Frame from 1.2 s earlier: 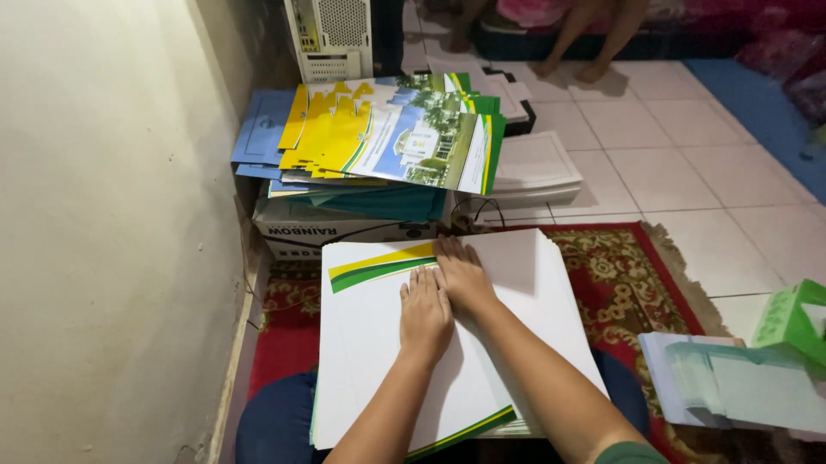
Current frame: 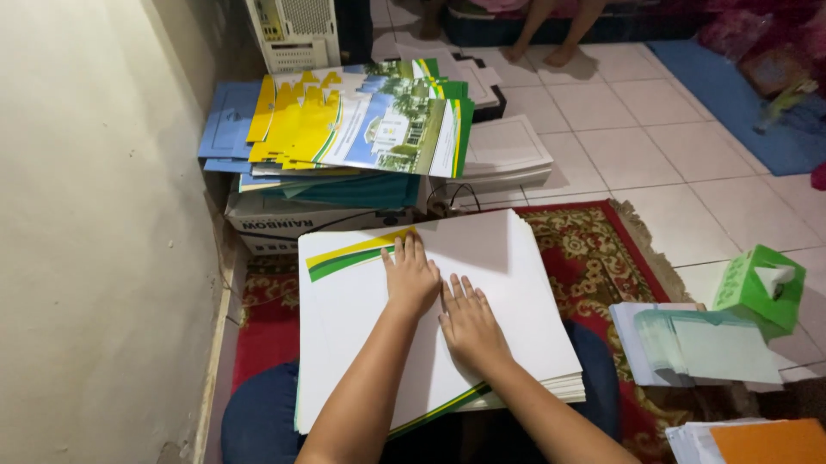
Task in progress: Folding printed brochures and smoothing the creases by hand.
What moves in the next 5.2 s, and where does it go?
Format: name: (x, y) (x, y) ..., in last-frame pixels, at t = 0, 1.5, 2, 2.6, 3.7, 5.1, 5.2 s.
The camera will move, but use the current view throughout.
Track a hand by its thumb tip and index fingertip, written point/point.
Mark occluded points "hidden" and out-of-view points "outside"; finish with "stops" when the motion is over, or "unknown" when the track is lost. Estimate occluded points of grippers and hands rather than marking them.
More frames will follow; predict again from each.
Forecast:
printed brochure with yellow and green stripes: (394, 335) (393, 336) (384, 329) (391, 316) (352, 130) (358, 140) (358, 140)
printed brochure with yellow and green stripes: (497, 294) (497, 294) (497, 294) (497, 294) (497, 294) (432, 305) (437, 306)
left hand: (431, 266)/(417, 240) (437, 265)/(418, 240) (424, 284)/(408, 258) (424, 284)/(412, 256) (413, 278)/(390, 261) (413, 282)/(394, 266) (413, 283)/(394, 267)
right hand: (440, 313)/(444, 283) (440, 315)/(441, 286) (453, 313)/(458, 311) (452, 311)/(447, 308) (388, 189)/(383, 166) (549, 310)/(560, 306) (559, 305)/(563, 300)

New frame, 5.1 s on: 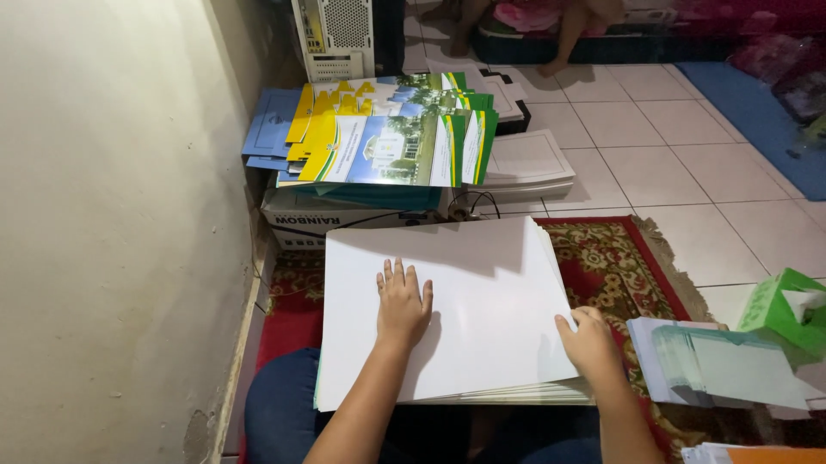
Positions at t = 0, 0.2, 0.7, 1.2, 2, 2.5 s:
printed brochure with yellow and green stripes: (447, 309) (451, 310) (450, 308) (501, 300) (426, 319) (422, 322)
left hand: (429, 284)/(411, 268) (428, 285)/(412, 269) (429, 296)/(432, 274) (433, 296)/(443, 293) (374, 326)/(375, 328) (454, 263)/(450, 239)
right hand: (561, 319)/(573, 317) (571, 314)/(576, 310) (573, 306)/(577, 308) (576, 270)/(586, 261) (486, 322)/(487, 303) (472, 331)/(479, 299)

